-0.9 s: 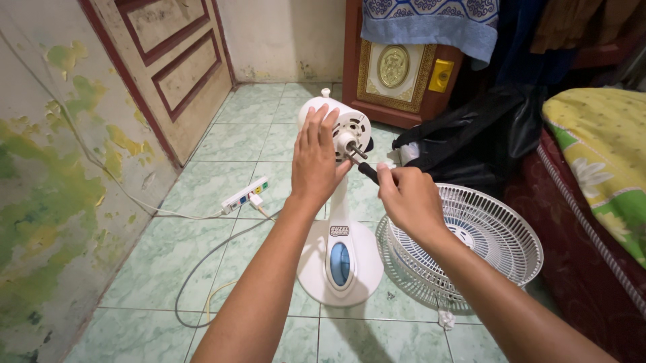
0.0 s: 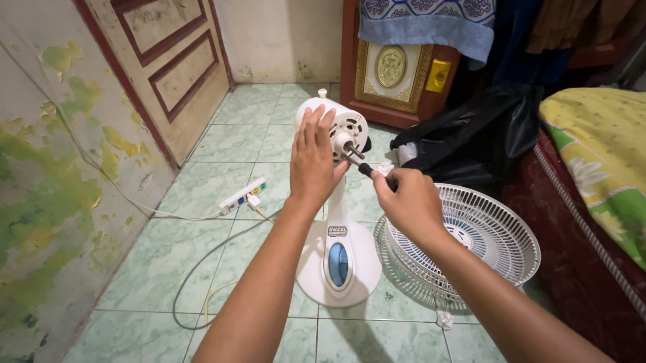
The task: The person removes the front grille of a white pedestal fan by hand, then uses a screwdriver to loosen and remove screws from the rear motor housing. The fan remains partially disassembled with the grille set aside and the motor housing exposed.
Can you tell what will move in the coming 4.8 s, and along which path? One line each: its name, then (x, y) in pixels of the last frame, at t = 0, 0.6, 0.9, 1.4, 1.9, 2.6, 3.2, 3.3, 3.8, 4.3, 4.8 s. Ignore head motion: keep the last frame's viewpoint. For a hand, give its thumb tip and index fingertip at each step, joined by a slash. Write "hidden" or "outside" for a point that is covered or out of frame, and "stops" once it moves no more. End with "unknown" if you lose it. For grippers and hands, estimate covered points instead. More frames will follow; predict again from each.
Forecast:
right hand: (375, 176)/(386, 194) (382, 168)/(384, 180) (375, 181)/(387, 165) (381, 163)/(379, 189) (374, 182)/(388, 170) (374, 179)/(391, 184) (379, 180)/(395, 181) (377, 180)/(391, 184) (379, 181)/(392, 186) (375, 174)/(383, 194) (380, 188)/(391, 180)

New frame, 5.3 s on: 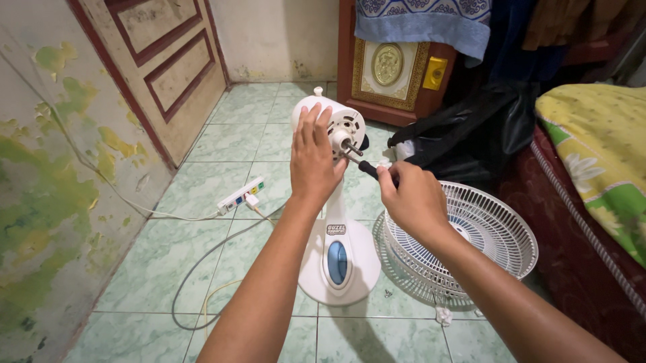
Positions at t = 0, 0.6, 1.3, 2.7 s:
left hand: (345, 160)/(328, 110) (346, 160)/(326, 110) (345, 160)/(326, 111) (338, 169)/(340, 158)
right hand: (382, 170)/(389, 182) (373, 182)/(389, 167) (379, 182)/(394, 173) (381, 175)/(386, 174)

